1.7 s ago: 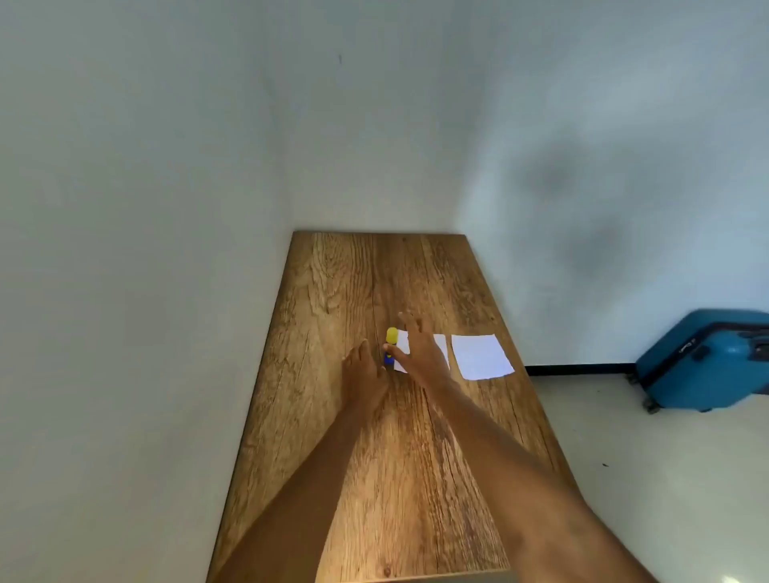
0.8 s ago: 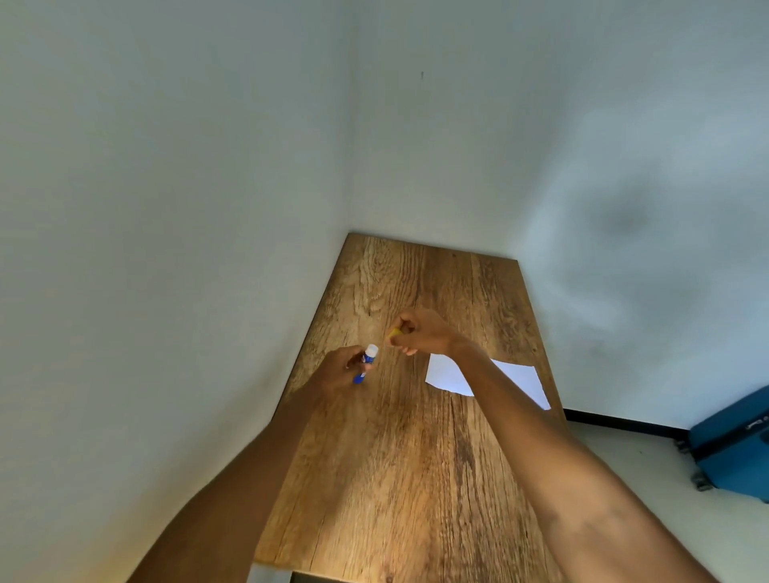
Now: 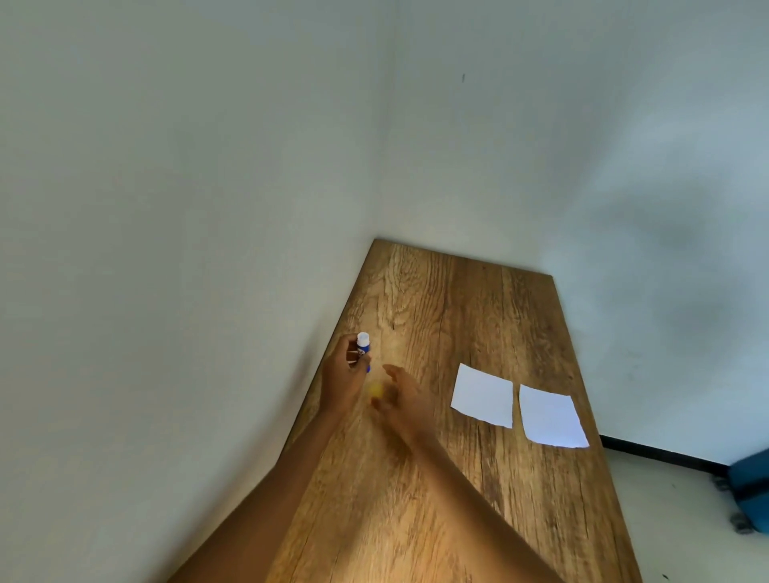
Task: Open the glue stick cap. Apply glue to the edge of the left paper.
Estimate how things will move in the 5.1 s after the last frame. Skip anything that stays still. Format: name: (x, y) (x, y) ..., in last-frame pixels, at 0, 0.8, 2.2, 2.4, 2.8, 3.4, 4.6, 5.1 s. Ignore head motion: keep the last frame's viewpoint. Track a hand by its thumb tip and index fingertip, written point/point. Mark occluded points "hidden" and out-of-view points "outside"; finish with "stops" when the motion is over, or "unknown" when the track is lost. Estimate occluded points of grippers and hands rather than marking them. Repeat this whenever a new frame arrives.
blue glue stick: (363, 351) (499, 347) (533, 371) (521, 361) (525, 356) (520, 361) (511, 372) (504, 376)
left hand: (367, 351)/(362, 340) (506, 345)/(508, 333) (541, 373)/(547, 356) (532, 361)/(533, 344) (534, 357)/(540, 341) (529, 362)/(538, 356) (518, 373)/(522, 367) (509, 379)/(512, 370)
right hand: (375, 392)/(386, 369) (503, 351)/(470, 354) (535, 366)/(504, 377) (530, 371)/(502, 362) (531, 368)/(502, 354) (536, 363)/(498, 351) (524, 385)/(496, 383) (515, 391)/(495, 405)

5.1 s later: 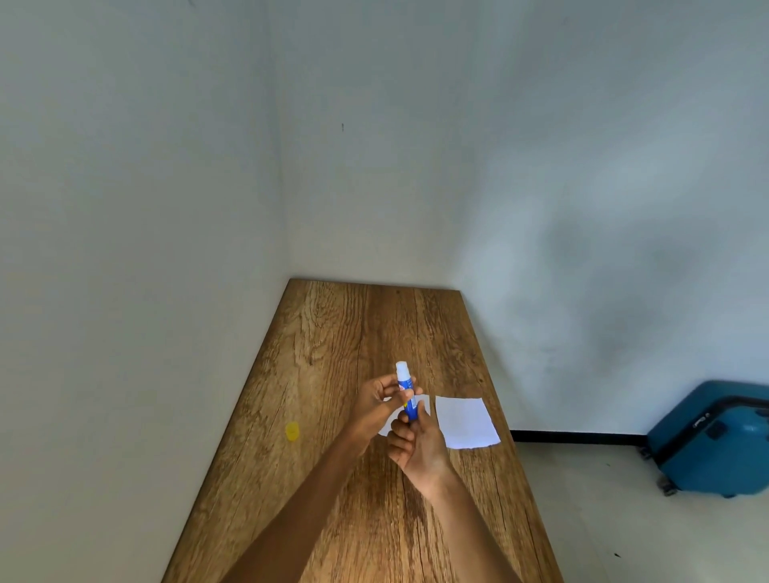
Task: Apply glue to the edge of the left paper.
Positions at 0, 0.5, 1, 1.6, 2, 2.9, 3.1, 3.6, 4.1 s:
blue glue stick: (407, 391) (453, 405) (443, 406) (402, 375) (380, 380) (378, 381) (392, 381) (417, 378) (427, 382)
left hand: (409, 392)/(412, 383) (408, 422)/(406, 401) (391, 442)/(387, 421) (372, 430)/(367, 409) (375, 433)/(368, 409) (375, 436)/(368, 414) (375, 438)/(367, 418) (375, 436)/(367, 412) (373, 440)/(362, 413)
right hand: (419, 402)/(400, 420) (462, 415)/(449, 410) (456, 414)/(441, 411) (406, 366)/(407, 369) (376, 377)/(381, 372) (375, 378)/(382, 368) (389, 377)/(394, 369) (417, 372)/(420, 370) (429, 374)/(433, 369)

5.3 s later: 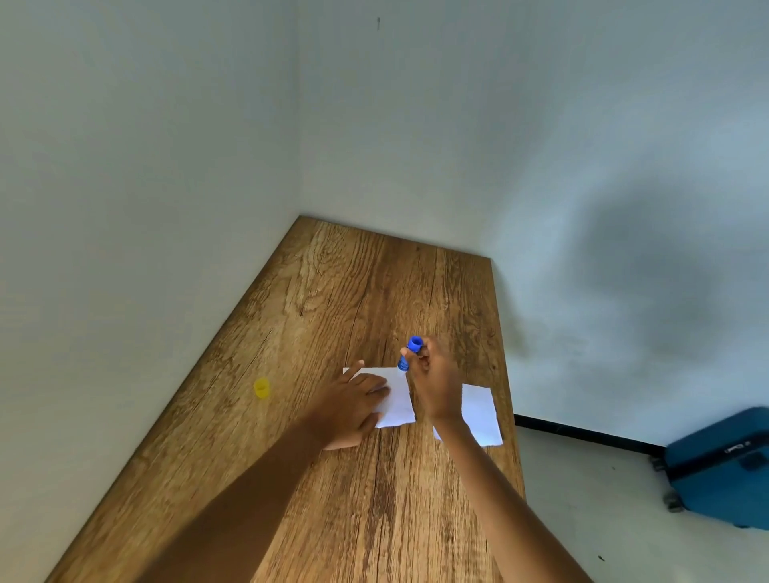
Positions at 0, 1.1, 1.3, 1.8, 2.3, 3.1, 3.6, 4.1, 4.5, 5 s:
blue glue stick: (410, 353) (428, 386) (432, 382) (418, 368) (402, 365) (414, 417) (431, 398) (429, 386) (431, 385) (417, 379)
white paper square: (387, 397) (392, 412) (388, 404) (386, 409) (382, 408) (382, 408) (389, 425) (393, 426) (390, 417) (391, 419)
left hand: (376, 411)/(386, 385) (385, 413)/(390, 388) (384, 430)/(398, 401) (387, 411)/(390, 380) (380, 417)/(387, 381) (381, 414)/(380, 383) (364, 418)/(383, 393) (381, 414)/(388, 389) (384, 436)/(398, 400) (385, 437)/(398, 404)
right hand: (406, 347)/(413, 342) (428, 379)/(442, 372) (433, 373)/(445, 366) (415, 360)/(426, 351) (399, 356)/(410, 349) (411, 409)/(425, 402) (432, 387)/(446, 384) (431, 379)/(446, 375) (430, 377)/(443, 371) (413, 373)/(427, 365)

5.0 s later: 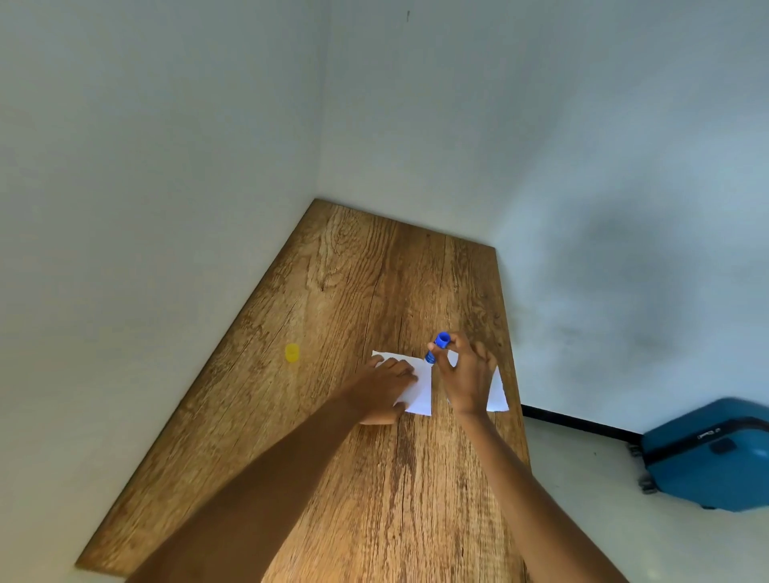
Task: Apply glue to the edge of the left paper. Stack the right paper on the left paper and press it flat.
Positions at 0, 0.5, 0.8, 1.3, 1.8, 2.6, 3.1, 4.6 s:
blue glue stick: (437, 347) (438, 384) (451, 387) (394, 315) (335, 306) (309, 316) stops
white paper square: (408, 385) (408, 385) (408, 385) (379, 384) (375, 381) (375, 381) (375, 381) (392, 390)
white paper square: (487, 386) (487, 386) (487, 386) (487, 386) (487, 386) (487, 386) (487, 386) (449, 362)
left hand: (404, 401)/(414, 372) (404, 400)/(413, 370) (403, 399)/(413, 372) (374, 391)/(381, 379) (294, 313)/(308, 297) (288, 321)/(290, 305) (424, 363)/(430, 349) (378, 407)/(379, 357)
right hand: (432, 343)/(444, 337) (432, 379)/(447, 373) (450, 381)/(459, 377) (388, 335)/(397, 323) (323, 324)/(331, 316) (304, 329)/(318, 310) (456, 372)/(458, 357) (472, 370)/(469, 369)

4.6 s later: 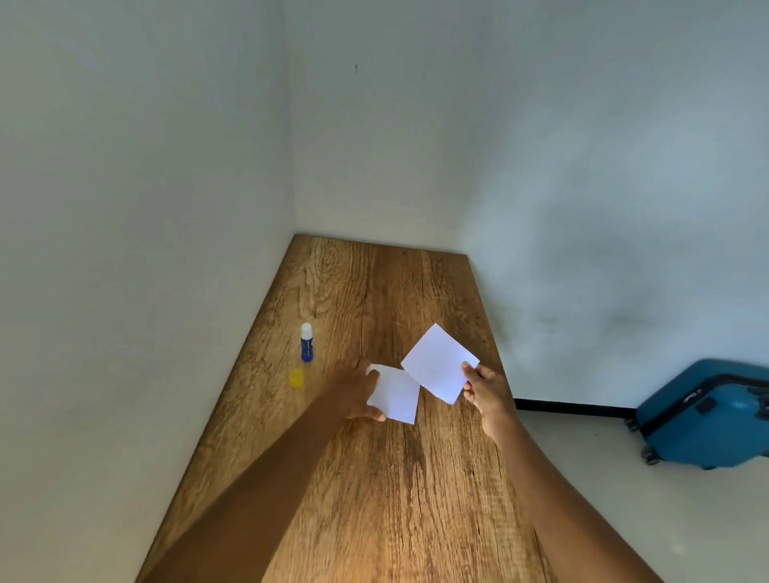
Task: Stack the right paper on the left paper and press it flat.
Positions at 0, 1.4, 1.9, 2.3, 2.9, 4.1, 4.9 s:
white paper square: (393, 393) (398, 363) (398, 363) (398, 363) hidden hidden hidden
white paper square: (440, 363) (437, 358) (415, 367) stops
left hand: (383, 415)/(377, 369) (381, 345)/(388, 332) (378, 371)/(376, 358) (383, 373)/(376, 359) (385, 375)/(375, 359) (395, 383)/(375, 349) (396, 386)/(374, 350)
right hand: (462, 366)/(459, 367) (448, 340)/(447, 342) (425, 343)/(425, 348) (424, 345)/(425, 348) (419, 347)/(421, 348) (418, 345)/(423, 347) (427, 356)/(431, 368)

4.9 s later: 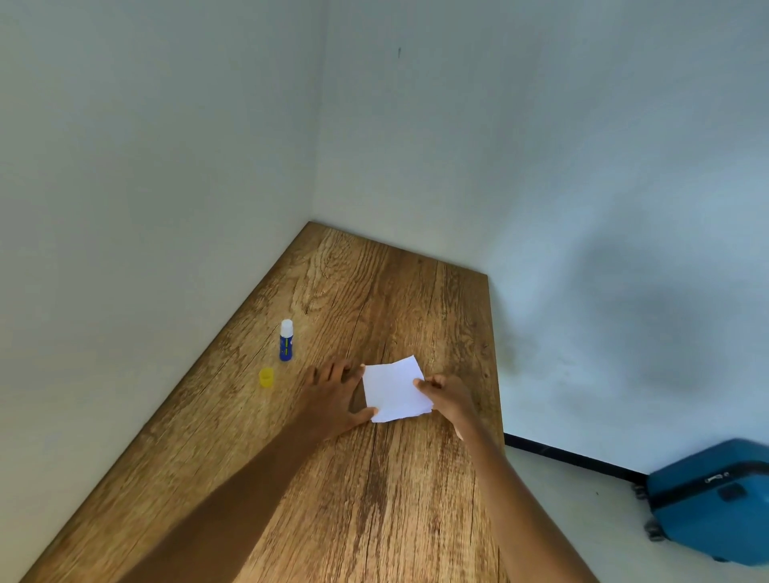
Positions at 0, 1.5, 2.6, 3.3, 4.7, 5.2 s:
white paper square: (396, 389) (395, 392) (395, 392) (400, 391) (395, 394) (418, 389)
left hand: (374, 407)/(360, 362) (377, 413)/(362, 365) (376, 380)/(377, 355) (397, 399)/(396, 365) (374, 382)/(348, 370) (407, 374)/(402, 376)
right hand: (417, 381)/(418, 395) (402, 405)/(407, 381) (424, 359)/(427, 364) (424, 403)/(441, 407) (412, 402)/(422, 399) (423, 354)/(425, 343)

